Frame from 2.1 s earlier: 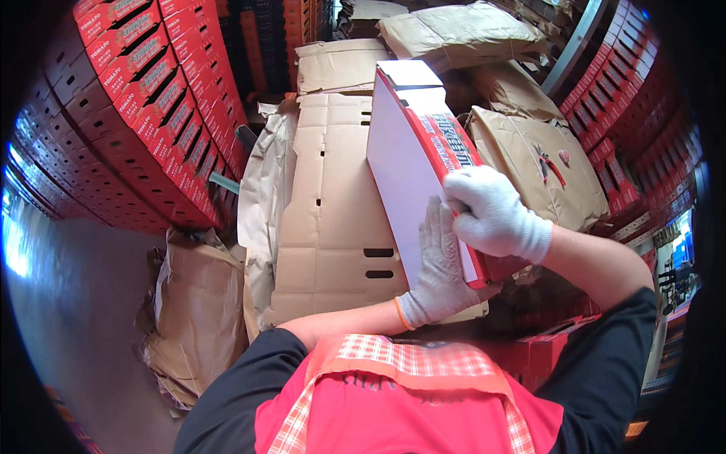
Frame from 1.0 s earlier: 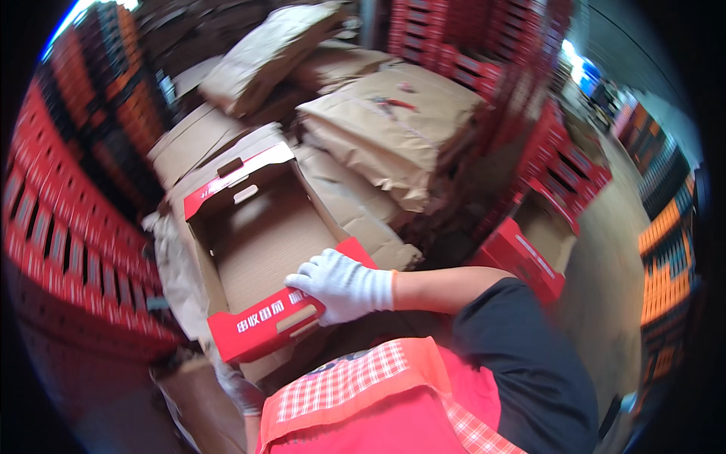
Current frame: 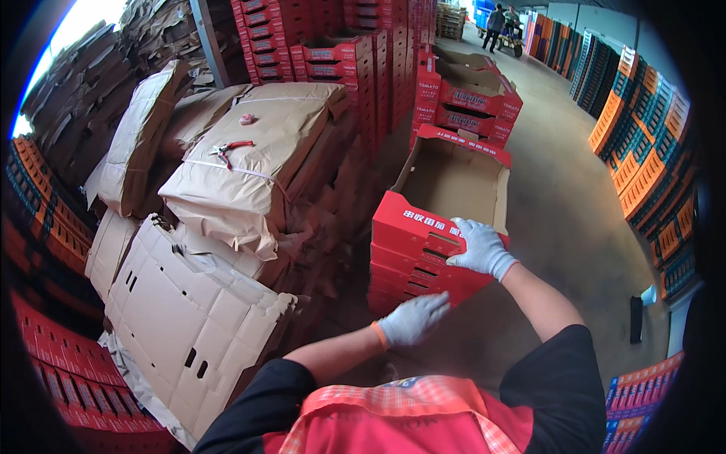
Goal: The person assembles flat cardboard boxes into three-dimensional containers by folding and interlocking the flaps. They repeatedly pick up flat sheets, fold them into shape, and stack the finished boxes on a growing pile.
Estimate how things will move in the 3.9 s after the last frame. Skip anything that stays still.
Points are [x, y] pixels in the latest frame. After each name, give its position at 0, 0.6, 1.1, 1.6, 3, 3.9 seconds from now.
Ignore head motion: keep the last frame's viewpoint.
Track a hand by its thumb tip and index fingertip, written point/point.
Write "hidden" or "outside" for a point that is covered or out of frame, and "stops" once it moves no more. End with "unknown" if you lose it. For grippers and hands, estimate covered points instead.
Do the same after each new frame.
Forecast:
red cardboard tomato box: [448, 195] [401, 211] stops
red cardboard tomato box: [187, 318] [181, 323] [182, 327] [175, 332] [166, 337] [127, 380]
left hand: [433, 327]/[445, 305] [182, 390]/[166, 392] [163, 388]/[168, 385] [183, 357]/[162, 357] [174, 393]/[160, 389] [189, 386]/[144, 372]
right hand: [449, 261]/[456, 219] [231, 339]/[227, 328] [212, 283]/[220, 254] [201, 343]/[189, 319] [204, 321]/[188, 295] [94, 328]/[85, 312]

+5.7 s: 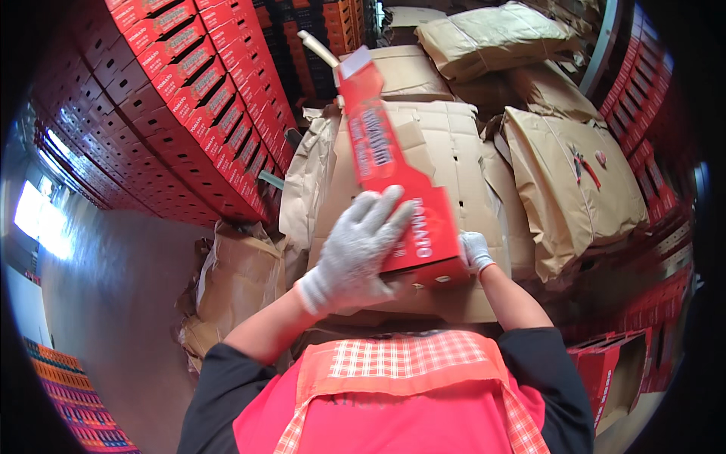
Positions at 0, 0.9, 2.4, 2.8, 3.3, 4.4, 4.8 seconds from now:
red cardboard tomato box: [397, 182] [425, 155] [421, 208] [414, 225] [436, 205] [417, 202] [404, 201]
left hand: [398, 280]/[400, 212] [498, 286]/[483, 215] [369, 274]/[372, 253] [335, 280]/[351, 260] [348, 244]/[357, 231] [445, 237]/[449, 170] [451, 257]/[452, 159]
right hand: [452, 238]/[453, 237] [412, 218]/[403, 205] [474, 257]/[478, 233] [474, 306]/[469, 271] [498, 208]/[493, 185] [478, 165]/[488, 172] [454, 164]/[462, 170]

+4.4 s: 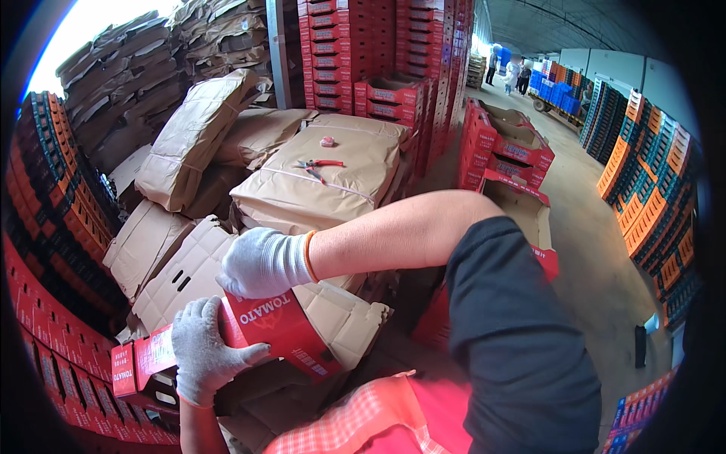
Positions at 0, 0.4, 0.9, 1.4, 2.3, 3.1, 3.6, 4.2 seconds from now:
red cardboard tomato box: [227, 352] [220, 360] [212, 321] [263, 299] [246, 296] [274, 323] [532, 204] [525, 203]
left hand: [267, 352]/[220, 309] [281, 362]/[211, 304] [203, 453]/[164, 438] [305, 362]/[272, 319] [316, 366]/[257, 330] [265, 425]/[267, 419] [517, 287]/[522, 269] [520, 286]/[528, 268]
right hand: [231, 285]/[244, 277] [221, 298]/[232, 292] [238, 278]/[230, 266] [293, 251]/[292, 255] [222, 357]/[217, 345] [334, 379]/[304, 350] [543, 258]/[546, 214] [531, 244]/[533, 213]

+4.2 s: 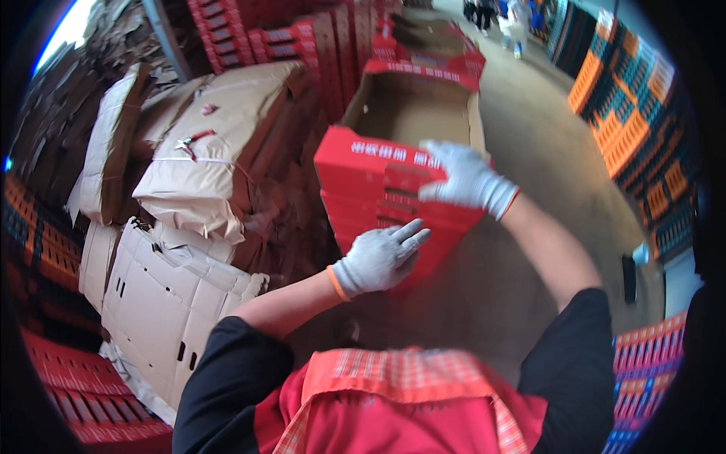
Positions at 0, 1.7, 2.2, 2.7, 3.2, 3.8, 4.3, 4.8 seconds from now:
red cardboard tomato box: [397, 207] [425, 153] [413, 175] [412, 157] [418, 115] [412, 72] [410, 81] [414, 77]
red cardboard tomato box: [411, 131] [432, 88] [441, 85] [447, 76] [434, 63] [421, 35] stops
stack of red tomato boxes: [408, 261] [403, 195] [407, 193] [412, 170] [418, 139] [412, 91] [406, 99] [402, 105]
left hand: [403, 253]/[414, 226] [360, 81]/[369, 90] [334, 108]/[345, 119] [315, 107]/[333, 106] [340, 76]/[343, 82] [358, 56]/[358, 58] [362, 86]/[361, 86] [348, 192]/[336, 181]
right hand: [426, 187]/[429, 141] [429, 321]/[432, 321] [461, 255]/[472, 244] [453, 201]/[458, 193] [454, 154]/[454, 144] [446, 114]/[445, 110] [451, 142]/[452, 142] [463, 234]/[461, 235]

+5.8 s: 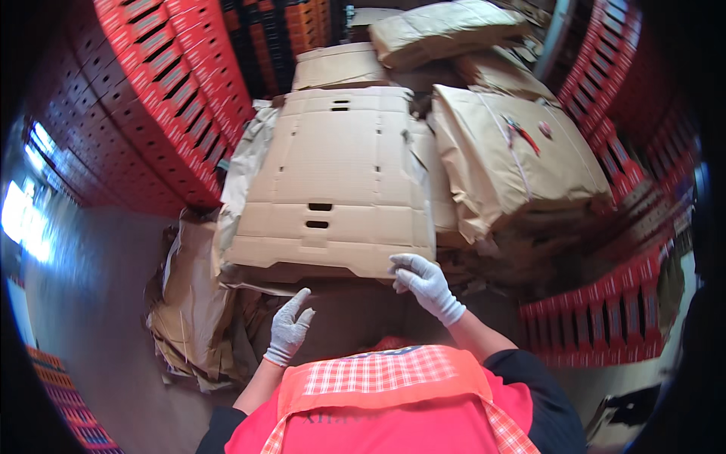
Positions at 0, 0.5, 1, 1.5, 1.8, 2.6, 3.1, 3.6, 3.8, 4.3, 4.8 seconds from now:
red cardboard tomato box: [335, 176] [330, 172] [333, 170] [334, 169] [327, 169] [323, 166] [339, 134] [257, 161] [267, 153] [266, 156] [303, 136]
left hand: [311, 311]/[304, 291] [265, 198]/[242, 192] [256, 173]/[265, 180] [310, 182]/[304, 166] [264, 216]/[273, 205] [276, 222]/[273, 208] [302, 216]/[311, 214] [344, 192]/[313, 126] [341, 159]/[316, 122] [339, 158]/[317, 101] [259, 274]/[236, 189]
right hand: [404, 273]/[397, 261] [407, 195]/[428, 185] [423, 181]/[432, 178] [361, 194]/[366, 176] [411, 202]/[396, 197] [383, 226]/[379, 200] [387, 131]/[384, 103] [323, 93]/[334, 78] [348, 93]/[360, 85] [320, 100]/[335, 104] [365, 113]/[364, 106]

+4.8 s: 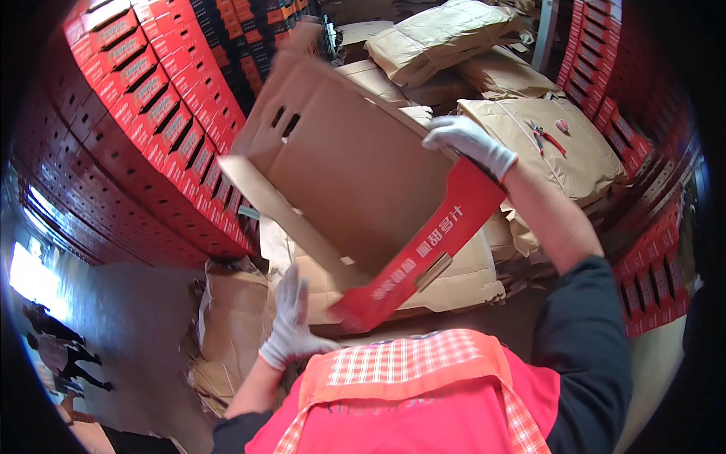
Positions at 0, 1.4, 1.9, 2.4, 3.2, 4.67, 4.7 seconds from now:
red cardboard tomato box: [357, 182] [387, 163] [388, 222] [391, 205] [392, 217] [343, 221] [344, 220]
left hand: [349, 341]/[312, 261] [448, 260]/[385, 197] [281, 268]/[277, 236] [355, 242]/[340, 244] [337, 266]/[333, 247] [443, 226]/[398, 164] [443, 218]/[397, 154]
right hand: [425, 151]/[417, 142] [359, 126]/[364, 129] [457, 203]/[447, 198] [444, 228]/[448, 206] [456, 233]/[456, 212] [398, 145]/[408, 147] [395, 142]/[404, 145]

